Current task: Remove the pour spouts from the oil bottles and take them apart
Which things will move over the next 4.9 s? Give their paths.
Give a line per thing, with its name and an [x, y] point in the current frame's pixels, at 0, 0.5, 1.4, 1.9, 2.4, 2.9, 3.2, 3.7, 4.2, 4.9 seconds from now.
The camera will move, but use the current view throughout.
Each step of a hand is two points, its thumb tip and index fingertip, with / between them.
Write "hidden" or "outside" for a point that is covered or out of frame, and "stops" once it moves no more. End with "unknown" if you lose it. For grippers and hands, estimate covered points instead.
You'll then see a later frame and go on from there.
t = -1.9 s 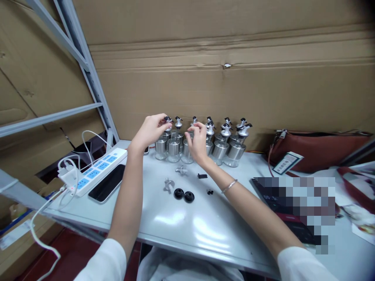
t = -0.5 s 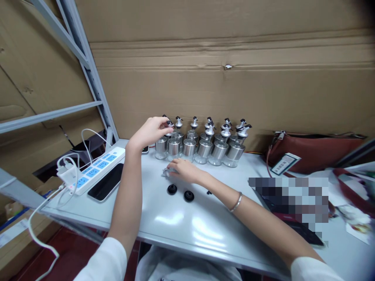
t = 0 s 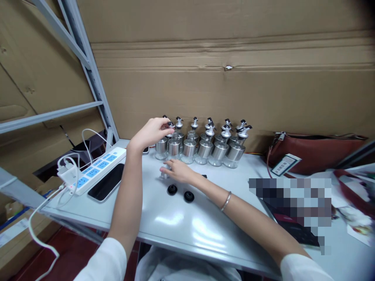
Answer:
silver spout body: [164, 173] [173, 169] stops
round black spout stopper: [172, 189] [172, 189] [181, 193] stops
silver pour spout: [171, 126] [170, 126] [174, 132] [192, 167] [197, 179] [204, 182] [200, 189] [186, 173] stops
black spout lever: hidden hidden hidden [201, 165] [204, 175] [206, 176] [215, 178] [202, 177] stops
left hand: [174, 131]/[169, 134] [172, 131]/[167, 134] [178, 135]/[171, 138] [200, 169]/[197, 170] [203, 183]/[198, 182] [212, 188]/[202, 190] [210, 197]/[198, 195] [189, 172]/[185, 173] [190, 173]/[187, 176] [190, 174]/[188, 176]
right hand: [163, 169]/[164, 167] [173, 171]/[169, 170] [187, 191]/[183, 183] [193, 194]/[190, 191] [203, 187]/[202, 173] [207, 189]/[202, 177] [218, 183]/[209, 180] [206, 177]/[205, 181] [208, 178]/[205, 180] [207, 180]/[202, 179]

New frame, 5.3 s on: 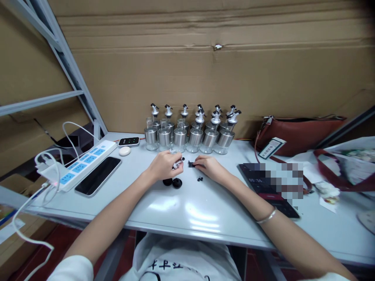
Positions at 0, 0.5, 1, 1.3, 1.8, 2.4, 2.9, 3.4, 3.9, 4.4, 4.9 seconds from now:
silver pour spout: [178, 163] [182, 163] [185, 163] [186, 166] [181, 160] [182, 161] [183, 162] [185, 162] [191, 163] [188, 164] [185, 167]
tiny black spout cap: [183, 158] [188, 161] [191, 160] [193, 160] [196, 159] [200, 173] [197, 178] [198, 178] hidden hidden hidden
left hand: [180, 164]/[177, 166] [183, 165]/[182, 165] [190, 169]/[189, 162] [190, 169]/[189, 168] [185, 161]/[185, 160] [184, 161]/[185, 161] [184, 162]/[185, 163] [188, 163]/[187, 162] [191, 167]/[191, 164] [187, 161]/[181, 167] [185, 159]/[175, 169]
right hand: [196, 165]/[191, 166] [191, 164]/[188, 159] [191, 165]/[191, 166] [191, 166]/[192, 167] [197, 160]/[196, 162] [198, 174]/[202, 175] [195, 179]/[196, 182] [193, 172]/[200, 180] [194, 156]/[196, 165] [190, 164]/[196, 165] [189, 173]/[192, 180]

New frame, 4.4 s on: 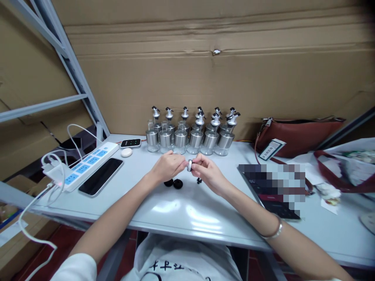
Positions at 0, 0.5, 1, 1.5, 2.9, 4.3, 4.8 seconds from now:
silver pour spout: [189, 165] [185, 168] [184, 166] [183, 166] [166, 158] [170, 156] [171, 157]
round black spout stopper: [192, 165] [189, 170] [188, 168] [187, 168] [181, 174] [173, 178] [173, 178]
left hand: [187, 162]/[181, 168] [186, 160]/[175, 170] [184, 159]/[178, 166] [183, 158]/[176, 168] [166, 161]/[166, 155] [166, 154]/[170, 155] [168, 155]/[172, 156]
right hand: [190, 165]/[196, 166] [190, 174]/[192, 180] [188, 163]/[193, 167] [188, 172]/[189, 176] [187, 172]/[177, 171] [198, 149]/[200, 140] [196, 146]/[203, 140]

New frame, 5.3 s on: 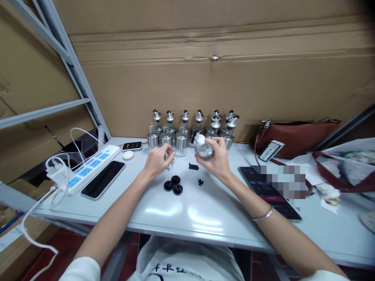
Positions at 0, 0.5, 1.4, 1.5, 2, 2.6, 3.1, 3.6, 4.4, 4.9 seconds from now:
steel-sleeved glass oil bottle: [204, 151] [206, 160] [205, 161] [205, 160] [202, 165] [196, 172] [199, 165] [208, 152] [196, 145] [196, 143]
silver pour spout: [199, 139] [182, 162] [183, 165] [185, 166] [182, 161] [176, 160] [166, 151] [171, 151] [175, 153] [180, 156]
black spout lever: hidden hidden hidden hidden [173, 159] [169, 152] [169, 153] [169, 153] [178, 151] hidden
left hand: [173, 154]/[171, 153] [186, 159]/[179, 170] [187, 159]/[185, 174] [187, 159]/[185, 175] [184, 156]/[183, 169] [175, 153]/[173, 166] [162, 139]/[166, 157] [174, 151]/[173, 147] [173, 156]/[179, 150] [183, 161]/[179, 159]
right hand: [198, 155]/[202, 142] [203, 160]/[195, 156] [205, 159]/[197, 155] [204, 161]/[197, 155] [204, 174]/[196, 161] [197, 182]/[188, 169] [197, 168]/[191, 159] [201, 153]/[209, 141] [203, 155]/[199, 146] [198, 156]/[196, 145]

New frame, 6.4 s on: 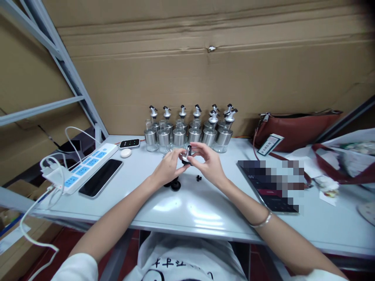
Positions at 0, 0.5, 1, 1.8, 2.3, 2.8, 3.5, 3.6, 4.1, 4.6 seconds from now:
silver pour spout: [185, 156] [185, 165] [176, 158] [178, 158] [179, 159] [179, 159] [183, 162] [182, 161] [178, 158] [179, 160]
black spout lever: [190, 149] [188, 157] [195, 159] [191, 162] stops
tiny black spout cap: hidden hidden [178, 147] [180, 149] [181, 150] [182, 151] [190, 156] [190, 157] [191, 154] [196, 167]
left hand: [188, 165]/[187, 154] [193, 170]/[185, 170] [184, 160]/[178, 159] [184, 161]/[179, 160] [185, 162]/[180, 160] [185, 163]/[181, 160] [188, 168]/[184, 163] [185, 166]/[183, 164] [181, 161]/[182, 157] [181, 163]/[183, 159]
right hand: [189, 156]/[189, 146] [190, 159]/[185, 158] [197, 160]/[194, 161] [195, 167]/[194, 168] [193, 166]/[192, 165] [192, 161]/[191, 159] [192, 157]/[186, 158] [191, 157]/[186, 159] [193, 154]/[194, 160] [195, 169]/[203, 169]

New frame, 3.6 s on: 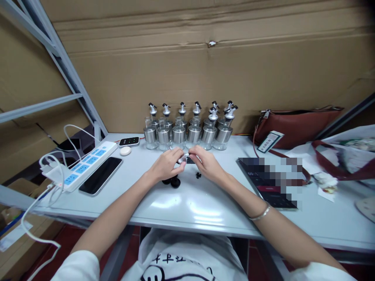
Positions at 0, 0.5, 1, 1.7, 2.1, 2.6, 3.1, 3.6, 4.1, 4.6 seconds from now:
tiny black spout cap: [189, 155] [191, 151] [196, 164] [197, 171] [197, 173] [198, 175] stops
left hand: [185, 163]/[183, 161] [180, 158]/[182, 155] [181, 160]/[182, 157] [181, 161]/[183, 157] [181, 161]/[183, 157] [182, 161]/[183, 157] [187, 162]/[186, 161] [179, 152]/[175, 160] [177, 152]/[167, 160] [179, 150]/[172, 160]
right hand: [191, 155]/[186, 156] [193, 152]/[194, 157] [195, 166]/[203, 167] [193, 168]/[201, 173] [193, 172]/[200, 175] [194, 175]/[199, 174] [190, 153]/[188, 161] [183, 154]/[191, 158] [184, 164]/[184, 168] [184, 156]/[189, 157]

